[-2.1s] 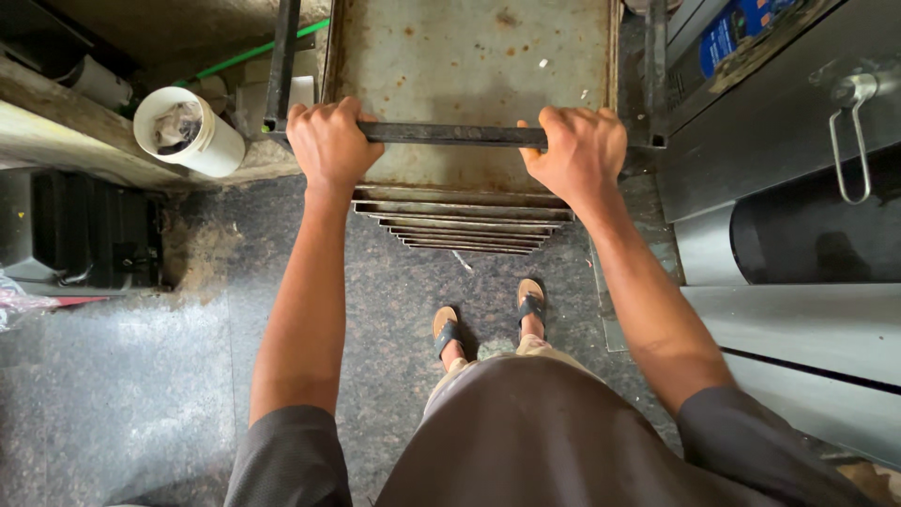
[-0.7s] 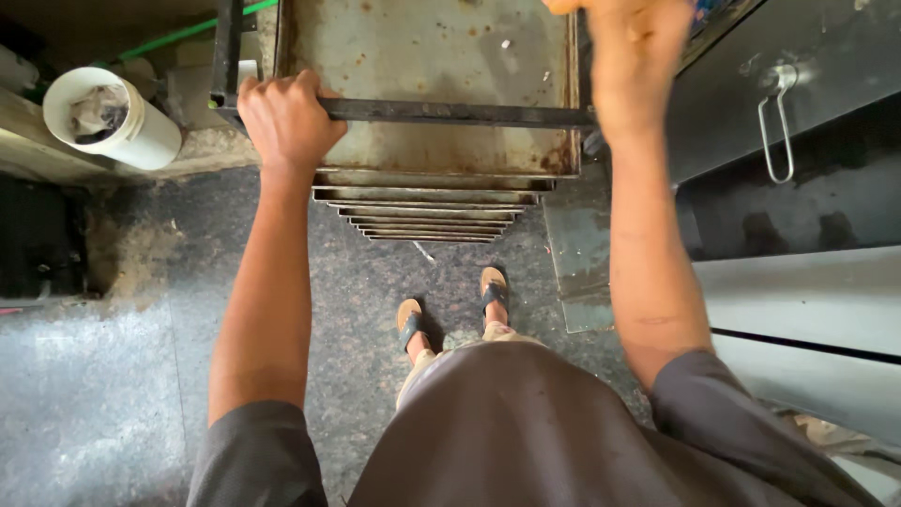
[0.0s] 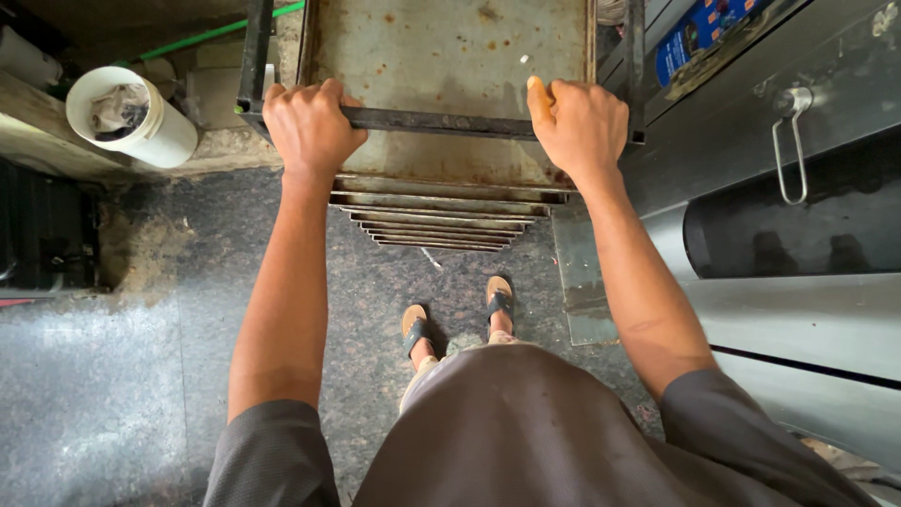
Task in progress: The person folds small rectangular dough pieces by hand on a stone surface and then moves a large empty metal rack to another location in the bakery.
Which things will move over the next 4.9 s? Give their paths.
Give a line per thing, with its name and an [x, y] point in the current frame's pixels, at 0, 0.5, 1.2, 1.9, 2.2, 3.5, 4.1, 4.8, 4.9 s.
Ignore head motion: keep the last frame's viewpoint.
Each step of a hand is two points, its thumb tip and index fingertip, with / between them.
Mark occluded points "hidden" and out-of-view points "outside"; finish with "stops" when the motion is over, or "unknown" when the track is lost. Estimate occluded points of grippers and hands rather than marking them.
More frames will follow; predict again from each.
right hand: [532, 80]/[554, 109] [533, 78]/[554, 109] [536, 76]/[557, 110] [537, 76]/[558, 108] [535, 77]/[555, 106] outside/[643, 70] [532, 94]/[552, 127] stops

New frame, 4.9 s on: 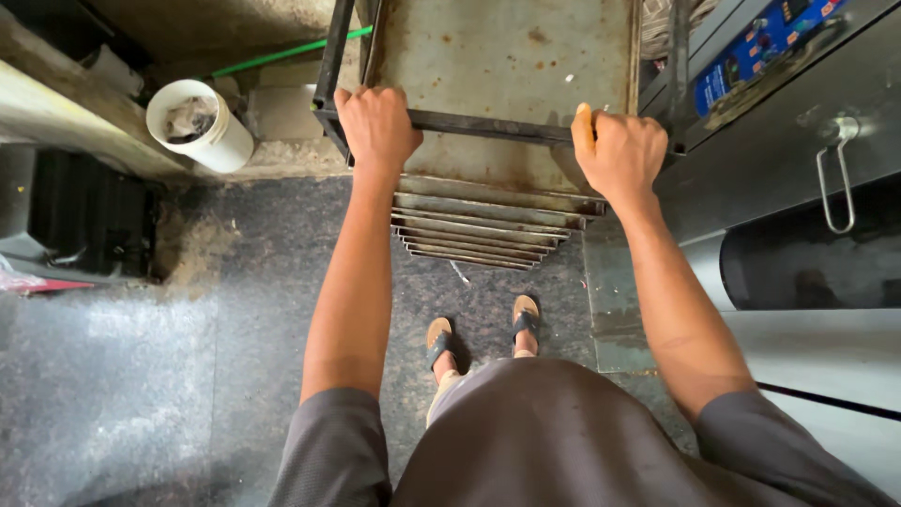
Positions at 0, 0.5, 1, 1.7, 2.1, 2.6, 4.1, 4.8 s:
tall metal tray rack: [493, 130] [498, 127] [496, 129] [493, 139] [493, 131] [472, 172] [549, 303] [513, 297]
left hand: [403, 129]/[398, 119] [402, 124]/[399, 118] [406, 128]/[400, 114] [409, 113]/[402, 117] [409, 118]/[402, 115] [380, 145]/[378, 137] [436, 266]/[446, 268] [456, 266]/[451, 288]
right hand: [580, 108]/[596, 139] [588, 111]/[598, 138] [585, 106]/[599, 136] [594, 110]/[601, 141] [593, 106]/[598, 132] [555, 171]/[567, 203] [665, 336]/[687, 332] [631, 347]/[606, 339]

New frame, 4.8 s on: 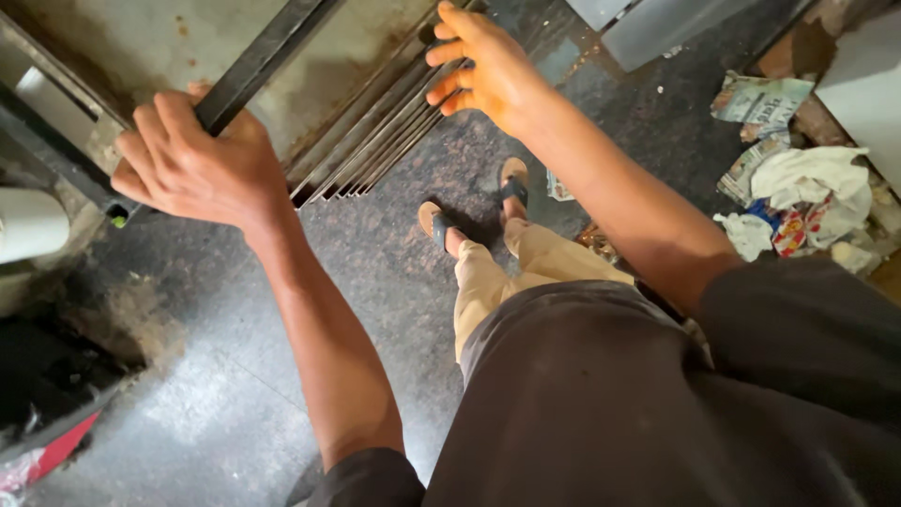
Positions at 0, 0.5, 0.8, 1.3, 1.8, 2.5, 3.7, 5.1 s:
tall metal tray rack: [275, 70] [321, 30] [365, 25] stops
rectangular metal baking tray: [355, 124] [355, 124] [355, 124] [355, 124] [377, 103] [430, 169] [740, 163] [800, 130]
left hand: [171, 92]/[203, 124] [211, 130]/[189, 119] [252, 144]/[184, 107] [353, 105]/[362, 110] [428, 154]/[431, 155] [518, 271]/[518, 266] [687, 217]/[684, 225] [776, 183]/[766, 193]
right hand: [448, 11]/[436, 34] [470, 8]/[460, 30] [531, 59]/[509, 71] [827, 185]/[801, 197] [712, 232]/[695, 240] [715, 119]/[701, 134] [881, 217]/[892, 190] outside

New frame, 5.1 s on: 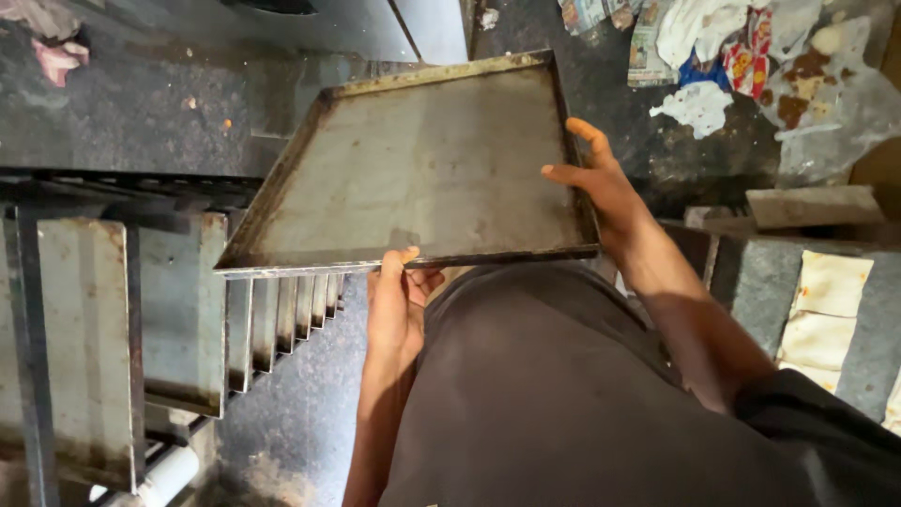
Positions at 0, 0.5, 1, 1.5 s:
rectangular metal baking tray: [429, 169] [469, 106] [535, 119] [681, 226]
left hand: [403, 251]/[409, 259] [411, 178]/[413, 174] [452, 176]/[463, 163] [529, 194]/[546, 188]
right hand: [551, 174]/[567, 125] [594, 148]/[584, 152] [655, 206]/[656, 206] [808, 394]/[801, 385]

